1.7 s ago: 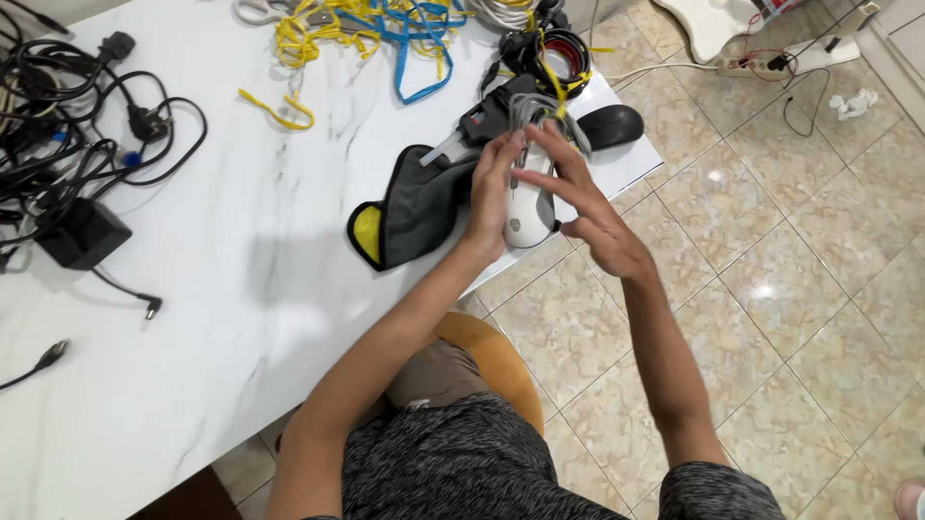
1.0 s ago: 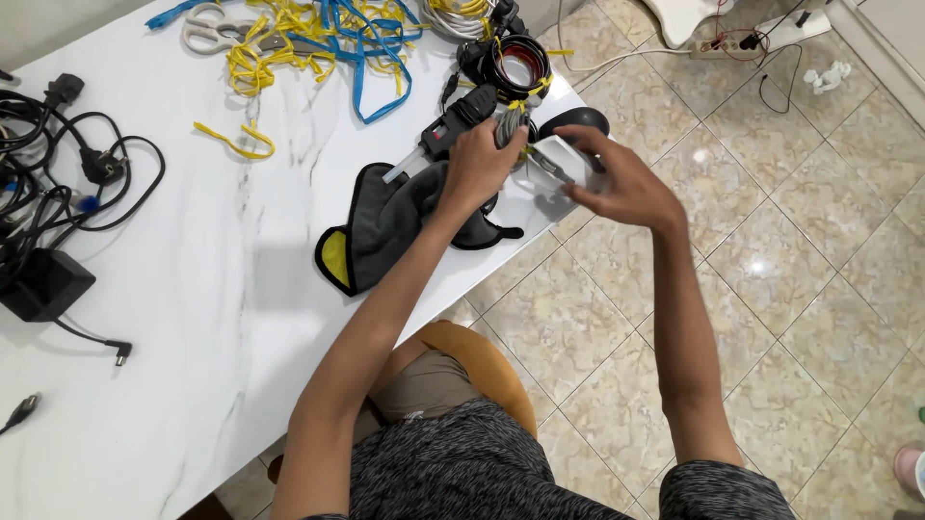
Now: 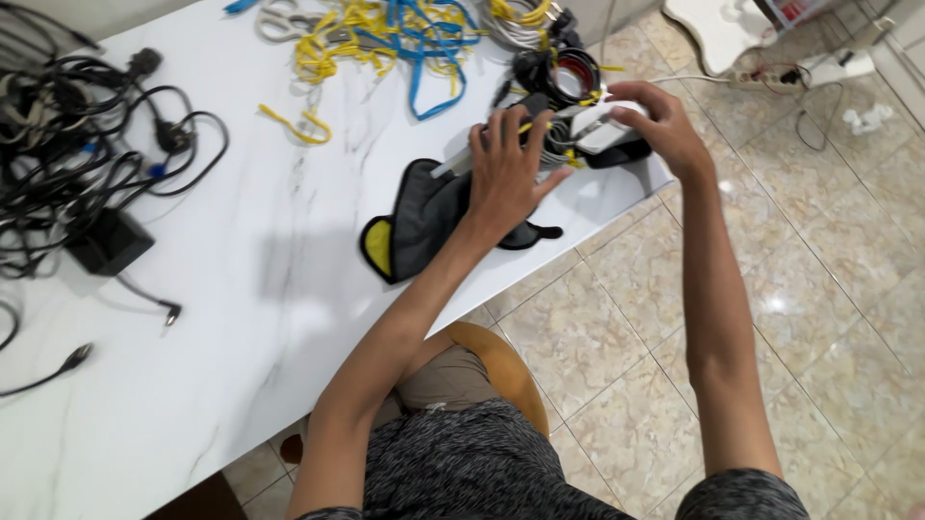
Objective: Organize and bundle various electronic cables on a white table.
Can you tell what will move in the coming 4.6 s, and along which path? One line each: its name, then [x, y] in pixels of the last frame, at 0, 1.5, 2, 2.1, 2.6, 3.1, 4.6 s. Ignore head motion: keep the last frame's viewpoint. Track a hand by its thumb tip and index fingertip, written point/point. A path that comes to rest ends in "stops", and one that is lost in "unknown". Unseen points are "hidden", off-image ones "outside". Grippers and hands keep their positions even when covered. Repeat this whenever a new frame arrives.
white mouse with bundled grey cord: [601, 126] [574, 124] stops
tangled bunch of black cables: [75, 137] [75, 137] [43, 141] [42, 141] [20, 144] outside outside
left hand: [567, 169]/[543, 115] [42, 213]/[1, 210] outside outside outside outside outside/[56, 239]
right hand: [612, 116]/[608, 94] [181, 286]/[146, 265] [190, 276]/[177, 276] [191, 276]/[176, 276] [190, 274]/[179, 277] [178, 264]/[171, 263] [255, 250]/[195, 261]

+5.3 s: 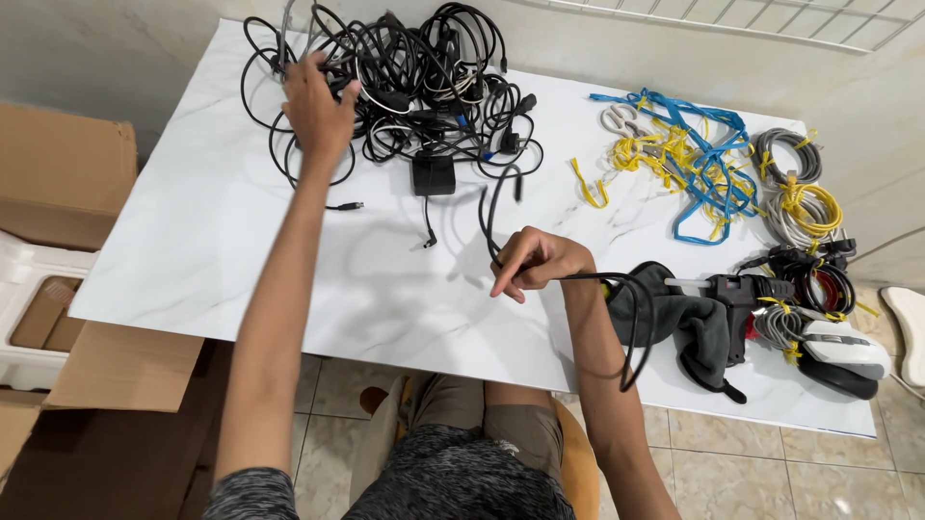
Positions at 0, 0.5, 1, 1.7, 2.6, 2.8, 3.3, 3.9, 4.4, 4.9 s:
grey and yellow cloth: [676, 319] [676, 319] [676, 319] [655, 325] [540, 206] [557, 201] [568, 197] [551, 220] [548, 210] [540, 197]
single black cable: [585, 276] [591, 256] [504, 248] [524, 219] [506, 241] [504, 237] [514, 230] [507, 239] [503, 245] [489, 240]
left hand: [355, 68]/[335, 74] [461, 158]/[464, 179] [365, 112]/[388, 99] [477, 180]/[510, 149] [502, 214]/[519, 199] [491, 209]/[513, 198] [490, 204]/[510, 194] [495, 230]/[505, 226] [510, 220]/[504, 216] [522, 207]/[512, 196]
right hand: [527, 285]/[497, 290] [545, 234]/[533, 228] [516, 180]/[501, 151] [611, 314]/[602, 272] [558, 179]/[550, 164] [587, 180]/[569, 167] [588, 173]/[599, 151] [549, 182]/[536, 189] [554, 180]/[549, 173] [545, 184]/[536, 188]

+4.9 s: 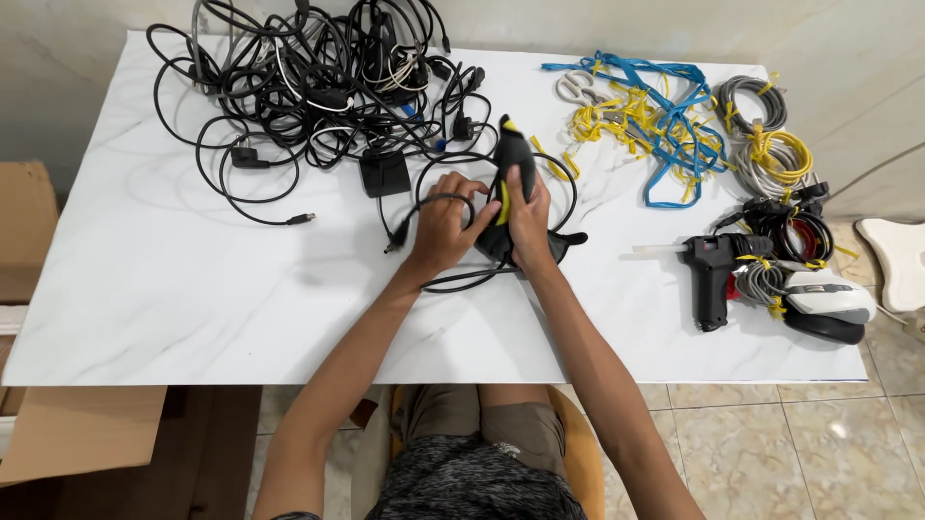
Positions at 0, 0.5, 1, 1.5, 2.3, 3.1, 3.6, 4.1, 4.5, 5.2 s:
grey and yellow cloth: [512, 191] [549, 186] [517, 197] [518, 192] [506, 214] [506, 212] [535, 194] [532, 203] [523, 212] [523, 204]
single black cable: [462, 238] [457, 245] [476, 258] [476, 257] [473, 265] [469, 262] [477, 252] stops
left hand: [493, 199]/[481, 188] [460, 190]/[464, 185] [471, 219]/[488, 211] [494, 223]/[488, 220] [479, 202]/[481, 198] [441, 169]/[449, 187] [481, 235]/[482, 204] [584, 241]/[577, 227] [504, 168]/[495, 161] [448, 165]/[452, 196]
right hand: [514, 169]/[505, 174] [591, 168]/[572, 158] [525, 176]/[509, 181] [518, 177]/[514, 174] [494, 193]/[501, 215] [489, 194]/[495, 219] [531, 167]/[513, 186] [526, 175]/[516, 192] [518, 185]/[510, 196] [513, 178]/[513, 201]

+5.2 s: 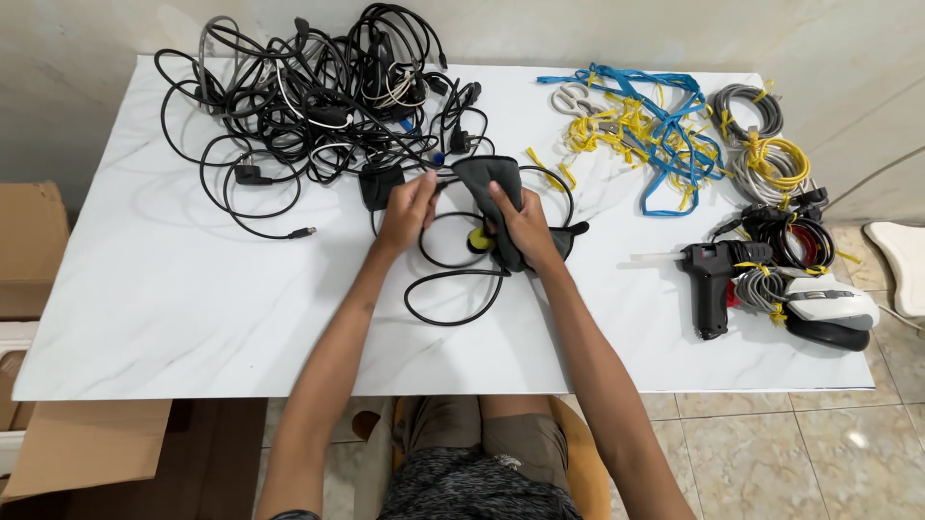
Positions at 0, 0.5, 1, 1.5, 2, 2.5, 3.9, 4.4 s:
single black cable: [462, 263] [469, 268] [474, 274] [478, 278] [477, 271] [473, 279] [471, 269] [482, 280]
left hand: [428, 174]/[434, 204] [447, 184]/[448, 202] [451, 188]/[456, 210] [451, 196]/[452, 218] [440, 179]/[449, 205] [454, 187]/[457, 210] [435, 179]/[440, 203] [461, 195]/[461, 224]
right hand: [491, 185]/[493, 207] [482, 198]/[484, 212] [480, 203]/[481, 214] [479, 200]/[490, 226] [486, 194]/[496, 220] [483, 191]/[487, 221] [479, 204]/[476, 218] [484, 204]/[486, 223]

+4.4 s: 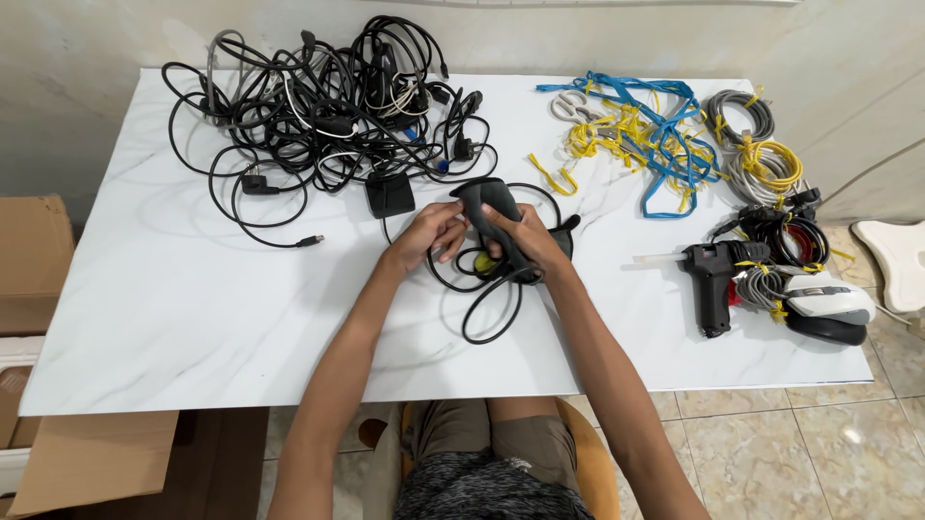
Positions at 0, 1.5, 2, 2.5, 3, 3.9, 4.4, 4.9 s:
grey and yellow cloth: [502, 225] [490, 220] [483, 224] [483, 228] [494, 220] [504, 210] [518, 212] [523, 211]
single black cable: [483, 283] [482, 285] [477, 290] [485, 293] [484, 283] [482, 276] [476, 257] [478, 258]
left hand: [459, 199]/[460, 228] [440, 196]/[444, 221] [431, 199]/[436, 212] [447, 213]/[440, 230] [438, 209]/[435, 226] [447, 196]/[452, 216] [422, 177]/[433, 196] [441, 188]/[444, 192]
right hand: [482, 207]/[485, 226] [475, 217]/[480, 228] [469, 222]/[467, 230] [470, 224]/[474, 235] [469, 217]/[480, 220] [475, 208]/[487, 209] [486, 214]/[481, 183] [482, 219]/[476, 185]

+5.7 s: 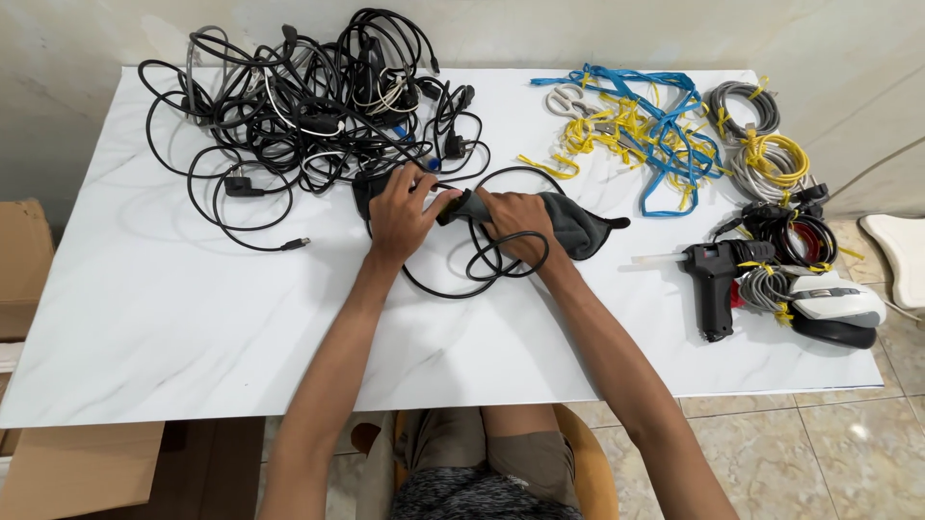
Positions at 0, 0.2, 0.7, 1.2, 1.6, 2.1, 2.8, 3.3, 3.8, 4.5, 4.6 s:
grey and yellow cloth: [535, 218] [534, 217] [537, 218] [551, 213] [542, 218] [522, 203] [507, 220] [498, 213] [510, 205] stops
single black cable: [484, 261] [486, 262] [487, 253] [483, 233] [479, 247] [494, 238] [472, 252] [451, 250] [445, 193] [478, 199] [473, 200]
left hand: [453, 188]/[436, 180] [445, 190]/[442, 181] [436, 184]/[435, 180] [418, 179]/[417, 180] [413, 180]/[413, 179] [456, 202]/[430, 210] [453, 232]/[460, 239] [464, 208]/[452, 184] [413, 181]/[412, 184] [455, 200]/[440, 198] [444, 195]/[427, 195]
right hand: [485, 221]/[484, 200] [478, 227]/[480, 195] [491, 221]/[494, 203] [514, 207]/[511, 174] [479, 228]/[491, 192] [502, 188]/[500, 188] [505, 200]/[497, 210] [483, 199]/[476, 214] [503, 202]/[500, 211] [490, 218]/[474, 188] [494, 221]/[476, 187]

